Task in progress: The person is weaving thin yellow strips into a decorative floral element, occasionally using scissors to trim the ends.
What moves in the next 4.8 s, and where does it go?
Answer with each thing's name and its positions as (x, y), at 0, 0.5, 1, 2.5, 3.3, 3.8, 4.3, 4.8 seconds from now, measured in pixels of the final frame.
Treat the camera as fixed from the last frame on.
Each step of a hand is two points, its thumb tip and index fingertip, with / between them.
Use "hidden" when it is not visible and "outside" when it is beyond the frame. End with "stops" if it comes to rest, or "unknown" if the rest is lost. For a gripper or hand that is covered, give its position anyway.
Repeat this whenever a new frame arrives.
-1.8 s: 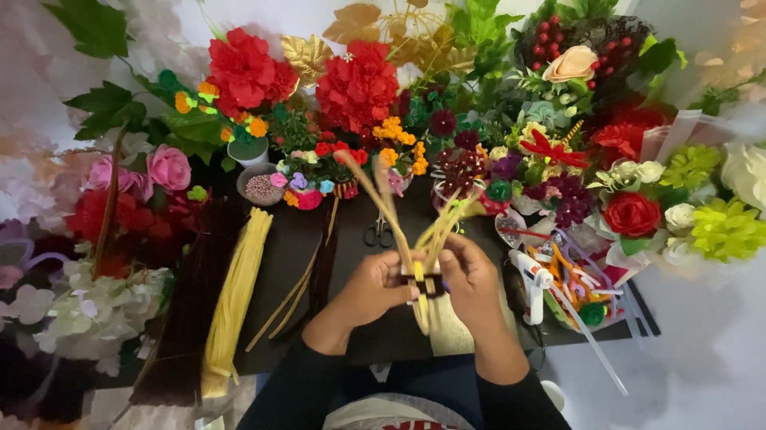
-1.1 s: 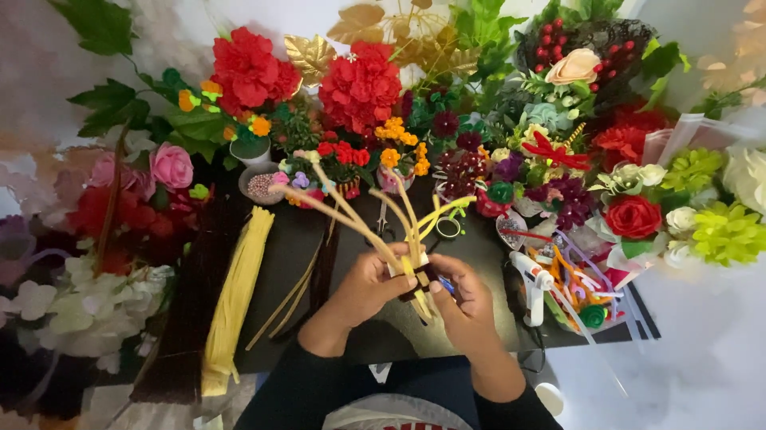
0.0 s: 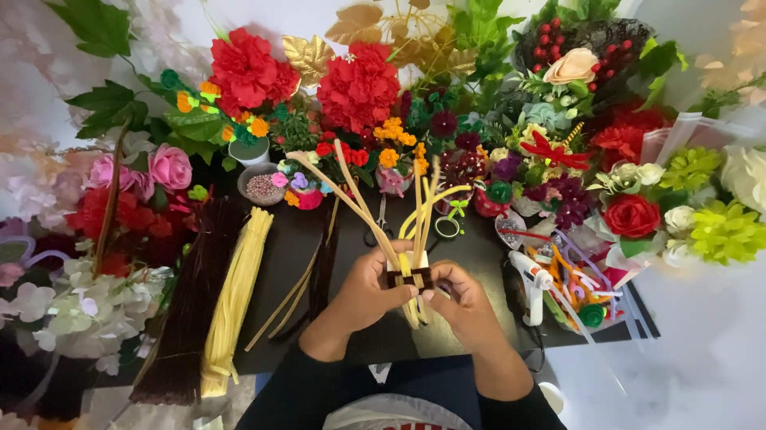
woven yellow, tan and brown pipe cleaner piece: (409, 278) (409, 280) (409, 279) (414, 295) (386, 272) (372, 259) (379, 264) (394, 272)
dark brown pipe cleaner: hidden hidden hidden hidden (429, 251) (427, 254) (428, 260) (429, 269)
left hand: (416, 290)/(415, 250) (418, 287)/(424, 242) (416, 286)/(422, 240) (408, 308)/(430, 262) (387, 285)/(382, 240) (372, 267)/(373, 235) (379, 271)/(380, 239) (397, 279)/(398, 244)
right hand: (420, 293)/(428, 284) (431, 287)/(423, 268) (428, 285)/(427, 260) (422, 270)/(431, 256) (434, 279)/(430, 273) (430, 261)/(424, 255) (461, 267)/(448, 252) (443, 275)/(432, 265)

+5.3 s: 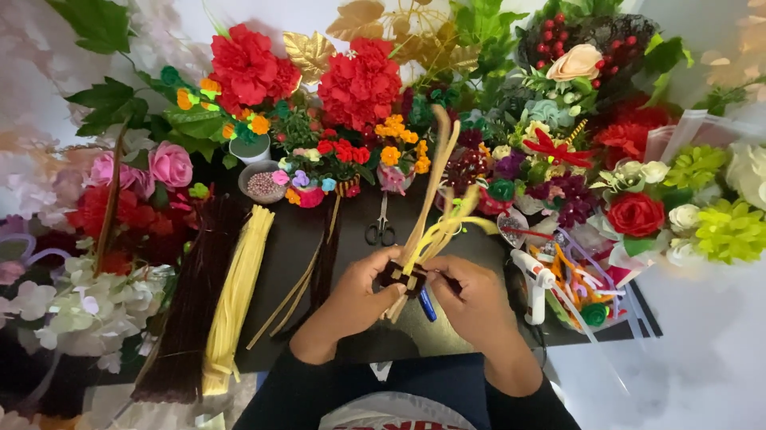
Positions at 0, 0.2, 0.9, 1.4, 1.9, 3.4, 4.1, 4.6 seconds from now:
dark brown pipe cleaner: (438, 277) (442, 278) (439, 288) (429, 295) (428, 325) (435, 283) (432, 282) (435, 289)
left hand: (403, 283)/(412, 251) (405, 285)/(414, 253) (393, 284)/(392, 250) (404, 276)/(394, 242) (418, 299)/(407, 250) (397, 266)/(397, 246) (399, 267)/(406, 249) (403, 280)/(409, 268)
right hand: (434, 276)/(421, 270) (431, 271)/(421, 268) (423, 277)/(418, 271) (422, 292)/(418, 287) (414, 283)/(409, 277) (432, 277)/(423, 271) (432, 283)/(436, 271) (424, 287)/(421, 275)

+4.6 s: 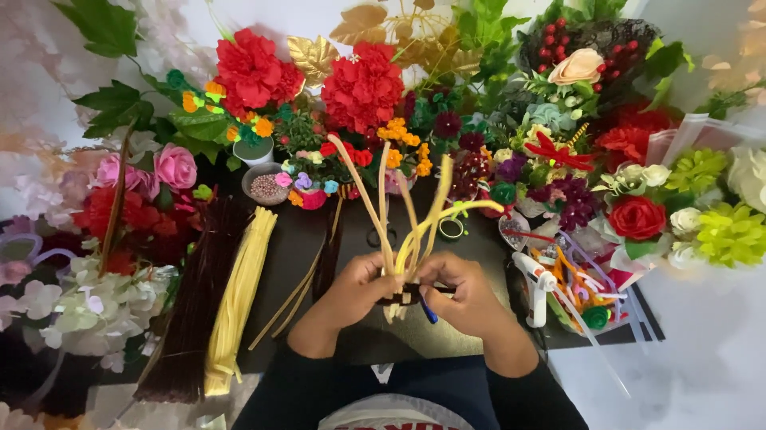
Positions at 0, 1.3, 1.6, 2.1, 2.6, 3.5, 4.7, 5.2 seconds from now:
woven yellow, tan and brown pipe cleaner piece: (402, 290) (402, 276) (401, 274) (397, 271) (398, 273) stops
dark brown pipe cleaner: (436, 289) (437, 278) (434, 277) (421, 281) (431, 310) (411, 305) (418, 312) (417, 307)
left hand: (403, 280)/(410, 269) (394, 276)/(390, 257) (391, 274)/(385, 249) (386, 272)/(390, 245) (395, 275)/(396, 254) (397, 281)/(398, 256) (403, 274)/(409, 260) (398, 273)/(397, 247)
right hand: (424, 288)/(421, 275) (426, 278)/(417, 269) (425, 274)/(418, 263) (434, 265)/(431, 260) (445, 249)/(434, 243) (404, 270)/(408, 274) (422, 261)/(426, 264) (414, 266)/(419, 269)

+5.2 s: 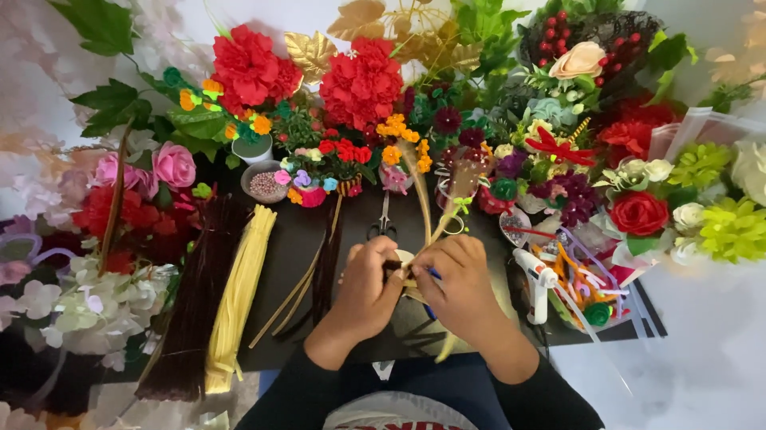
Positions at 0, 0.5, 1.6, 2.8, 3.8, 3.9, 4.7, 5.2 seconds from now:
woven yellow, tan and brown pipe cleaner piece: (401, 274) (403, 269) (399, 262) (407, 279) (399, 281) (398, 276) (365, 252) (373, 258)
blue-handled cutting pliers: (431, 293) (431, 293) (431, 293) (431, 293) (431, 293) (431, 293) (434, 272) (413, 279)
dark brown pipe cleaner: (417, 306) (416, 300) (432, 269) (435, 280) (439, 281) (432, 275) (399, 239) (409, 243)
left hand: (397, 272)/(395, 246) (403, 280)/(411, 246) (402, 267)/(387, 249) (403, 263)/(389, 247) (415, 275)/(408, 283) (409, 263)/(405, 268) (374, 241)/(372, 247) (382, 250)/(384, 252)
right hand: (413, 265)/(418, 268) (415, 257)/(422, 262) (440, 278)/(443, 265) (427, 279)/(437, 275) (425, 280)/(432, 265) (426, 273)/(434, 260) (431, 288)/(439, 264) (408, 300)/(405, 272)

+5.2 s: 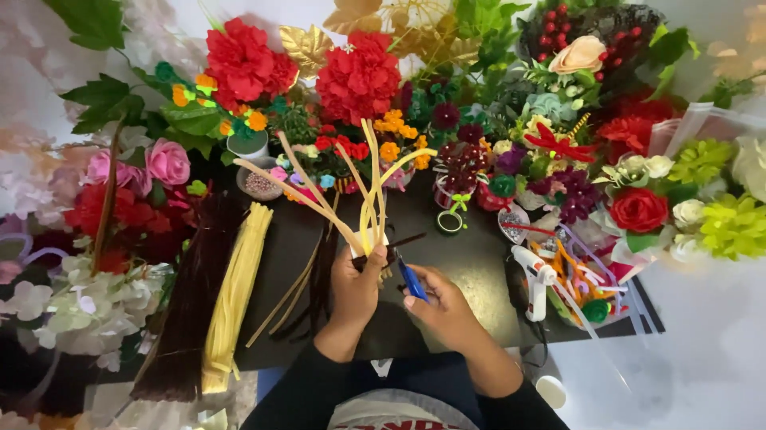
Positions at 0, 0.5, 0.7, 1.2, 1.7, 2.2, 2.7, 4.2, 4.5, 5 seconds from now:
woven yellow, tan and brown pipe cleaner piece: (371, 256) (373, 257) (370, 257) (376, 258) (379, 258) (381, 259) (369, 258) (400, 268) (406, 273) (407, 265)
blue-handled cutting pliers: (412, 279) (412, 280) (412, 280) (414, 278) (419, 280) (417, 279) (429, 271) (452, 273) stops
dark brown pipe cleaner: (407, 240) (406, 238) (406, 240) (413, 246) (418, 248) (415, 250) (416, 256) hidden hidden hidden
left hand: (380, 248)/(382, 250) (383, 251)/(384, 248) (380, 249)/(382, 249) (387, 250)/(389, 247) (392, 254)/(395, 246) (394, 254)/(395, 245) (380, 248)/(381, 242) (393, 271)/(379, 251) (406, 270)/(405, 251) (401, 256)/(393, 253)
right hand: (406, 298)/(404, 270) (409, 298)/(403, 270) (411, 299)/(405, 272) (413, 297)/(409, 277) (414, 295)/(410, 284) (412, 295)/(412, 277) (421, 284)/(436, 260) (417, 267)/(416, 269) (411, 264)/(411, 254) (412, 281)/(416, 254)

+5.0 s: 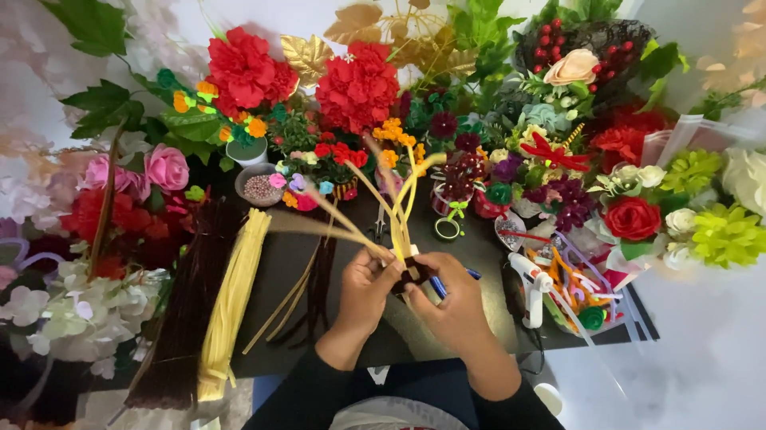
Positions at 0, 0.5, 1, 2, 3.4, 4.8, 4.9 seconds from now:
woven yellow, tan and brown pipe cleaner piece: (406, 270) (407, 268) (412, 290) (409, 275) (406, 284) (282, 238) (288, 239)
long dark brown pipe cleaner: hidden hidden hidden hidden hidden (335, 253) (413, 207)
left hand: (400, 262)/(392, 259) (406, 272)/(395, 267) (410, 275)/(404, 274) (413, 272)/(416, 253) (399, 283)/(412, 287) (272, 244)/(270, 215) (289, 246)/(289, 220)
right hand: (411, 286)/(415, 259) (422, 284)/(421, 255) (415, 272)/(416, 274) (433, 269)/(442, 235) (402, 272)/(398, 267) (370, 211)/(358, 210) (415, 207)/(419, 198)

